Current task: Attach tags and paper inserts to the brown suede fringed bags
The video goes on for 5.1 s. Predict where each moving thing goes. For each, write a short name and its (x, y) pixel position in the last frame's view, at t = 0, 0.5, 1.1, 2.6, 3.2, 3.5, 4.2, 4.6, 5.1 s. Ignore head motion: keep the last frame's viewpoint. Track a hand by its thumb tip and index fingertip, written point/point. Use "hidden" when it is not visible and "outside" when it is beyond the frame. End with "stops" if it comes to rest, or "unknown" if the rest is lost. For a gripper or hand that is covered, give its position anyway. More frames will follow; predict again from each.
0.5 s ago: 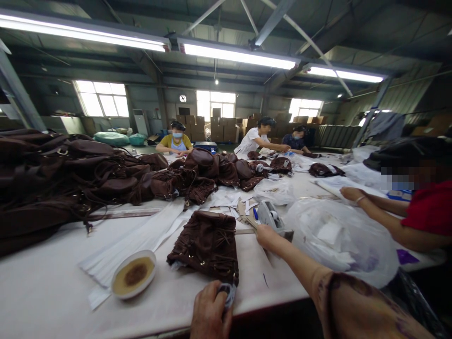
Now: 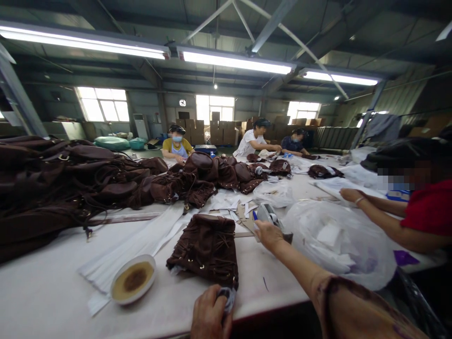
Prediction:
paper-wrapped coiled bag strap: (227, 299) (227, 298) (231, 284) (233, 295) (229, 298) (222, 303) stops
brown cardboard strip: (264, 239) (266, 251) (251, 299) (223, 286) (221, 291) hidden hidden hidden hidden
left hand: (226, 306)/(227, 298) (224, 308)/(227, 298) (237, 288)/(235, 296) (237, 298)/(230, 296) (234, 301)/(234, 300) (229, 308)/(230, 311) (227, 302)/(228, 312) (228, 309)/(230, 310) (230, 304)/(226, 320)
right hand: (257, 231)/(255, 227) (255, 233)/(252, 239) (261, 302)/(265, 318) (231, 301)/(233, 312) (243, 302)/(236, 313) (229, 300)/(228, 317) (226, 292)/(224, 303) (229, 294)/(228, 305) (228, 308)/(227, 308)

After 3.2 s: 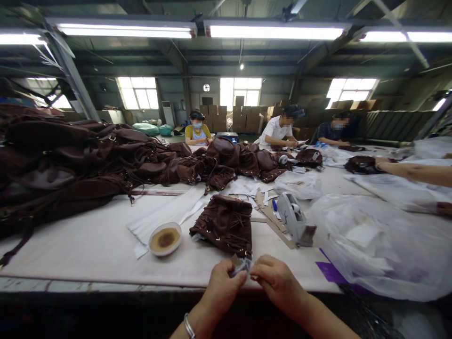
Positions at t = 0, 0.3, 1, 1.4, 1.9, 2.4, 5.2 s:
left hand: (247, 272)/(247, 271) (242, 276)/(243, 279) (240, 271)/(241, 279) (241, 277)/(243, 278) (243, 274)/(238, 285) (244, 276)/(244, 277) (246, 273)/(246, 276)
right hand: (256, 274)/(248, 281) (243, 270)/(241, 282) (240, 263)/(238, 271) (242, 266)/(241, 274) (241, 276)/(240, 276) (244, 270)/(236, 270) (315, 234)/(316, 239)

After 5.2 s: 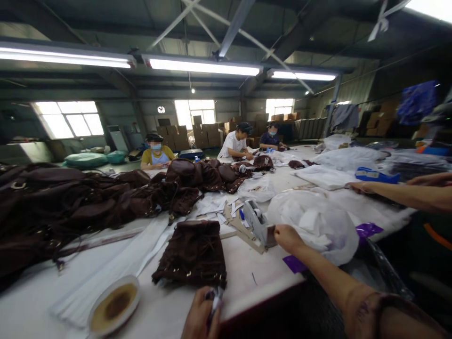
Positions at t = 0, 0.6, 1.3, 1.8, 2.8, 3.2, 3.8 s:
brown suede fringed bag: (193, 253) (193, 253) (193, 253) (193, 253) (194, 259) (193, 243) (194, 242)
paper-wrapped coiled bag strap: (214, 300) (221, 302) (221, 302) (217, 297) (221, 316) (237, 256) (242, 254)
left hand: (220, 310)/(222, 313) (216, 318)/(222, 304) (212, 318)/(217, 301) (217, 305)/(220, 323) (199, 311)/(205, 322) (171, 281)/(174, 274) (189, 275)/(192, 263)
right hand: (276, 236)/(277, 241) (221, 308)/(227, 319) (216, 311)/(225, 318) (213, 304)/(223, 311) (219, 312)/(216, 297) (230, 257)/(226, 245) (194, 257)/(196, 260)

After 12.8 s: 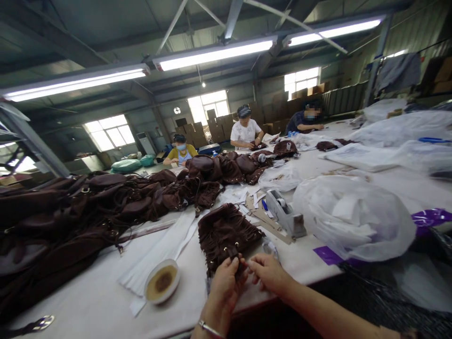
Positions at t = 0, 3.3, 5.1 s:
white tissue paper sheet: hidden (253, 283) (245, 287)
left hand: (238, 258)/(240, 256) (237, 261)/(242, 277) (228, 275)/(228, 277)
right hand: (246, 261)/(248, 270) (250, 251)/(249, 257) unknown

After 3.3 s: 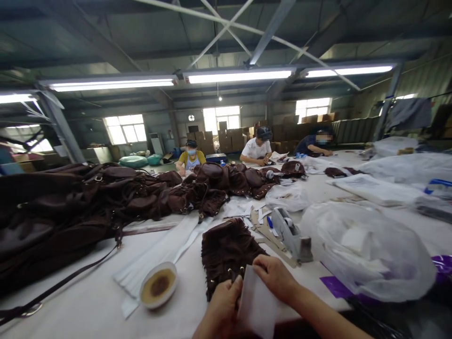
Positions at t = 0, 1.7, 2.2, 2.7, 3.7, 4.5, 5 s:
white tissue paper sheet: (257, 301) (248, 304) (246, 302) (242, 298) (241, 289) (239, 292) (237, 295)
left hand: (242, 274)/(244, 293) (231, 288)/(231, 291) (237, 300)/(235, 304) (224, 279)/(232, 281) (240, 277)/(245, 288) (238, 286)/(240, 292) unknown

